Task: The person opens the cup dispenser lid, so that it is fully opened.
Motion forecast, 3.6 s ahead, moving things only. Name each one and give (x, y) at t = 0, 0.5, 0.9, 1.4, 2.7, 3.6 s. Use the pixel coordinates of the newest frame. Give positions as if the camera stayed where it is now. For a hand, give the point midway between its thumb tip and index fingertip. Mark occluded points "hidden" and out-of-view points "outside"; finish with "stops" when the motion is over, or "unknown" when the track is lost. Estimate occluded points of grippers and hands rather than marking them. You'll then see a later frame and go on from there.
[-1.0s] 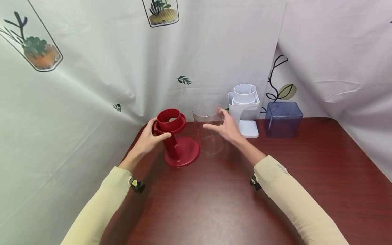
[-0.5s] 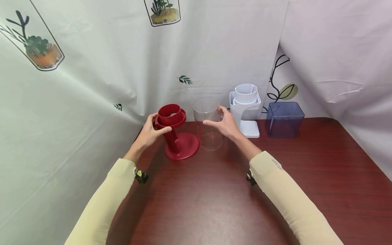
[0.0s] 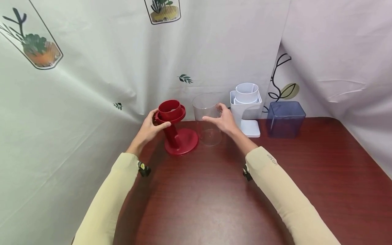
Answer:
red cup dispenser stand: (176, 128) (176, 124) (176, 122) (175, 121) stops

